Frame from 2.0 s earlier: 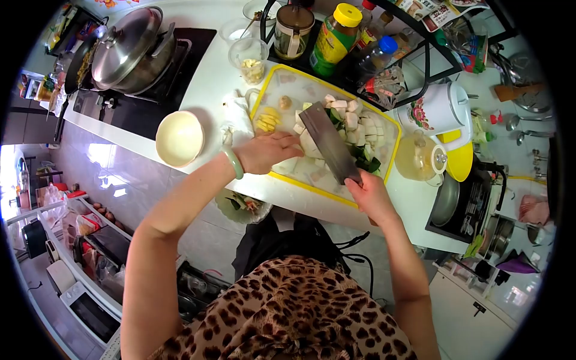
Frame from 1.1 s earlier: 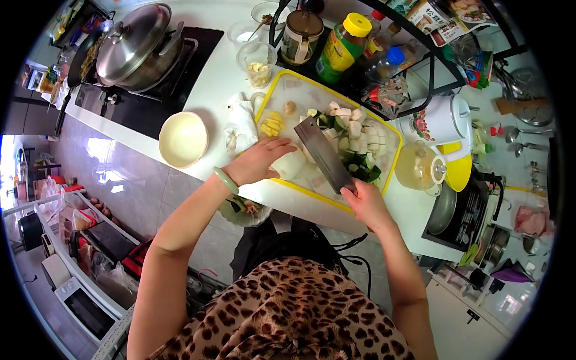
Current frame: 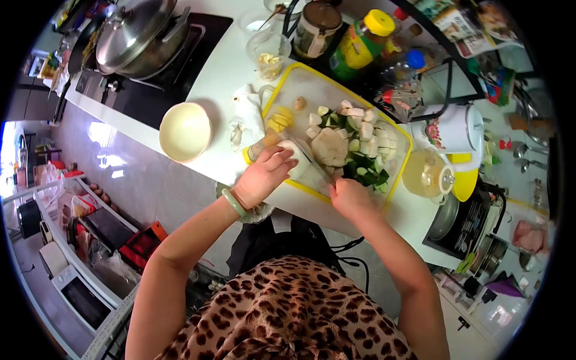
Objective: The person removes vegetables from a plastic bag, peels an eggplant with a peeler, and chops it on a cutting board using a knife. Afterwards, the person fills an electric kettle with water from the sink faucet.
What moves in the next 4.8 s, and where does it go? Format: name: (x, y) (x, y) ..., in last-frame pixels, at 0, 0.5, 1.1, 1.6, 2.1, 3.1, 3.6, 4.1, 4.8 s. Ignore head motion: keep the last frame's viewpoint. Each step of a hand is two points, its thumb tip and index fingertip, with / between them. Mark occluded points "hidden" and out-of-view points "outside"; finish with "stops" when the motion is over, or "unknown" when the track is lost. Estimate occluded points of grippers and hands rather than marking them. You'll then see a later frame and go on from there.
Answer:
cleaver with wooden handle: (315, 164) (319, 165) (310, 166) (308, 165) (307, 170) (316, 165) (372, 186) (330, 168) (310, 160)
left hand: (284, 177)/(295, 161) (284, 179)/(295, 165) (280, 178)/(293, 165) (280, 178)/(290, 167) (279, 181)/(285, 171) (273, 178)/(286, 163) (286, 176)/(312, 146) (308, 175)/(291, 142) (302, 177)/(285, 147)
right hand: (331, 187)/(337, 191) (342, 198)/(349, 200) (336, 196)/(339, 198) (325, 195)/(325, 195) (331, 202)/(340, 206) (340, 204)/(342, 199) (369, 222)/(368, 227) (346, 202)/(352, 207) (334, 189)/(340, 193)

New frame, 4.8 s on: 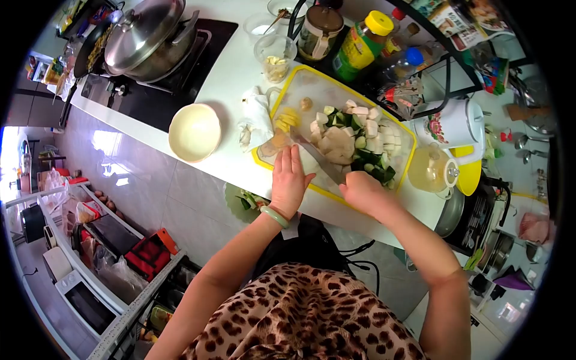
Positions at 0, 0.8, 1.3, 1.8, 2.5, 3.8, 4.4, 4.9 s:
cleaver with wooden handle: (319, 157) (323, 167) (308, 159) (312, 172) (379, 169) (388, 151) stops
peeled white eggplant: (303, 159) (305, 165) (299, 165) (299, 165) (318, 153) stops
left hand: (311, 175)/(294, 145) (306, 178)/(292, 152) (305, 177)/(291, 154) (300, 178)/(289, 160) (310, 170)/(299, 154) (269, 225)/(269, 218) (260, 274)/(259, 271) (274, 265)/(273, 263)
right hand: (343, 185)/(348, 189) (347, 200)/(353, 202) (332, 187)/(340, 189) (336, 204)/(341, 208) (389, 202)/(391, 184) (410, 260)/(408, 254) (328, 245)/(325, 241) (307, 205)/(312, 197)

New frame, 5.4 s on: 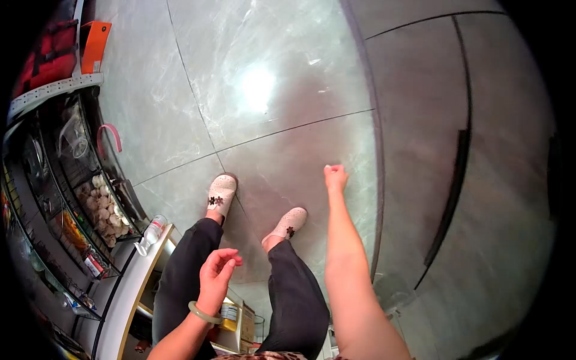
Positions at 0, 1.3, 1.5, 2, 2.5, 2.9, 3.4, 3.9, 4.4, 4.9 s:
right hand: (325, 168)/(332, 169) outside outside outside unknown

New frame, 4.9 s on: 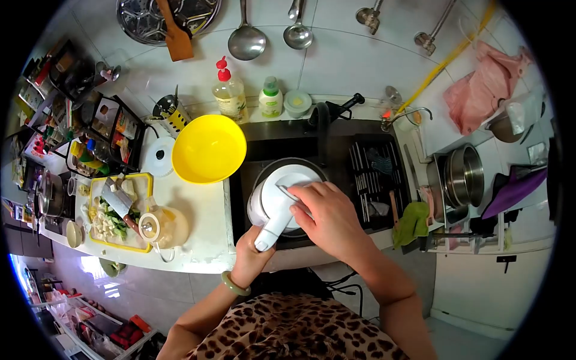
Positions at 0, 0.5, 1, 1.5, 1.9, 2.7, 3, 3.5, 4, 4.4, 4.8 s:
white electric kettle: (284, 198) (299, 190) (306, 181) (303, 182) (314, 177) (309, 178) (309, 177) (310, 178) (299, 178) (300, 180) (301, 183)
left hand: (275, 242)/(268, 237) (293, 217)/(289, 210) (298, 209)/(296, 198) (301, 212)/(296, 201) (305, 212)/(303, 199) (302, 213)/(299, 199) (302, 212)/(299, 199) (302, 214)/(297, 201) (296, 210)/(291, 197) (296, 210)/(291, 199) (297, 214)/(287, 202)
right hand: (295, 209)/(294, 193) (309, 234)/(307, 211) (350, 109)/(344, 116) (346, 108)/(343, 109) (350, 111)/(349, 114) (351, 109)/(351, 113) (351, 109)/(351, 113) (347, 110)/(350, 116) (345, 109)/(345, 115) stops

